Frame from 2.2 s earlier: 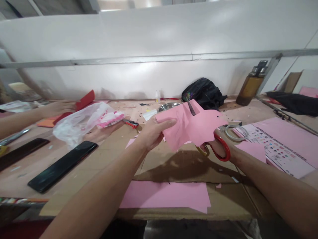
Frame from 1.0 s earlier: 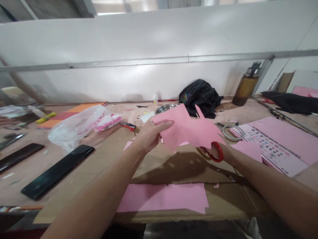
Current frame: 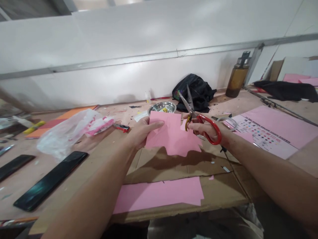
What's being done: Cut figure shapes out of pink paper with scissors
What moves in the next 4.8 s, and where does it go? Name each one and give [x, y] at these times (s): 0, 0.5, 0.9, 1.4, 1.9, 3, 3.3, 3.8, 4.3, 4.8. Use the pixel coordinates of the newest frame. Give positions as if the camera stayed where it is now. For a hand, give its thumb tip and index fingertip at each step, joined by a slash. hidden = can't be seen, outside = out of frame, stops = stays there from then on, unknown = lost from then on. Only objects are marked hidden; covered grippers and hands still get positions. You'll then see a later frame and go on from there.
red-handled scissors: [197, 119] [204, 117] [203, 120] [193, 130] [189, 136] [188, 139] stops
pink paper figure cutout: [171, 135] [177, 115] [177, 129] [147, 106] [154, 112] [158, 115] stops
left hand: [167, 124]/[165, 123] [146, 109]/[162, 116] [172, 121]/[169, 121] [140, 105]/[141, 106] [150, 109]/[149, 109] [156, 112]/[155, 112] stops
right hand: [187, 126]/[189, 125] [191, 120]/[196, 121] [188, 124]/[191, 116] [183, 134]/[186, 135] [179, 144]/[181, 144] [180, 147]/[180, 145] [179, 147]/[179, 146] [180, 147]/[182, 147] [181, 148]/[183, 146] [180, 146]/[185, 147]

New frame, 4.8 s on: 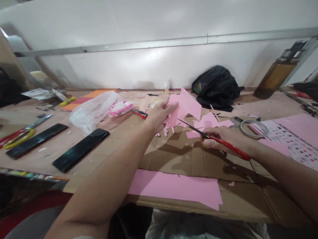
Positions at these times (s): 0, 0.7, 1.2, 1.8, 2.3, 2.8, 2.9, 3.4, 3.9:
pink paper figure cutout: [182, 107] [183, 107] [184, 107] [185, 107] [185, 109] [182, 112] [184, 111] [187, 110] [188, 111]
left hand: [181, 104]/[178, 105] [183, 106]/[179, 105] [183, 105]/[178, 107] [185, 107]/[180, 108] [184, 107]/[180, 110] [184, 107]/[180, 109] [184, 107]/[180, 109] [186, 109]/[182, 109] [188, 110]/[183, 109]

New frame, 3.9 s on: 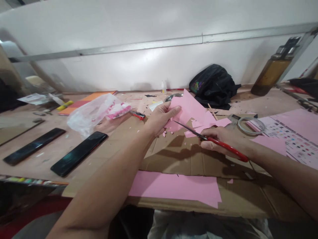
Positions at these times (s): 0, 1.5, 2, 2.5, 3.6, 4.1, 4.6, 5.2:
red-handled scissors: [208, 139] [211, 131] [213, 128] [215, 125] stops
pink paper figure cutout: [185, 110] [179, 98] [180, 105] [183, 106] [184, 107] [183, 106] stops
left hand: [184, 109]/[180, 109] [177, 102]/[173, 102] [180, 105]/[173, 103] [185, 110]/[178, 104] [187, 110]/[172, 96] [186, 111]/[172, 98] [186, 111]/[170, 97] [186, 111]/[176, 102]
right hand: [198, 147]/[199, 148] [203, 135]/[209, 142] unknown

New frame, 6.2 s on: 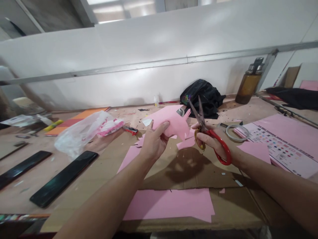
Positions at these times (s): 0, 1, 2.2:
red-handled scissors: [207, 133] [215, 126] [223, 118]
pink paper figure cutout: [175, 121] [181, 125] [187, 124]
right hand: [194, 134]/[196, 134] [199, 130]/[205, 121] [214, 114]/[210, 114]

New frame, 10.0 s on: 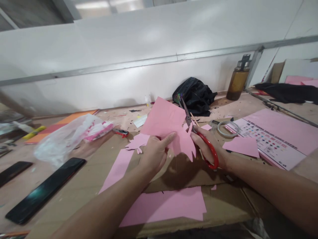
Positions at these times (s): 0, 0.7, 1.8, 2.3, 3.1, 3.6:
pink paper figure cutout: [168, 125] [164, 116] stops
left hand: [175, 137]/[168, 138] [168, 126]/[155, 124] [163, 123]/[153, 114] stops

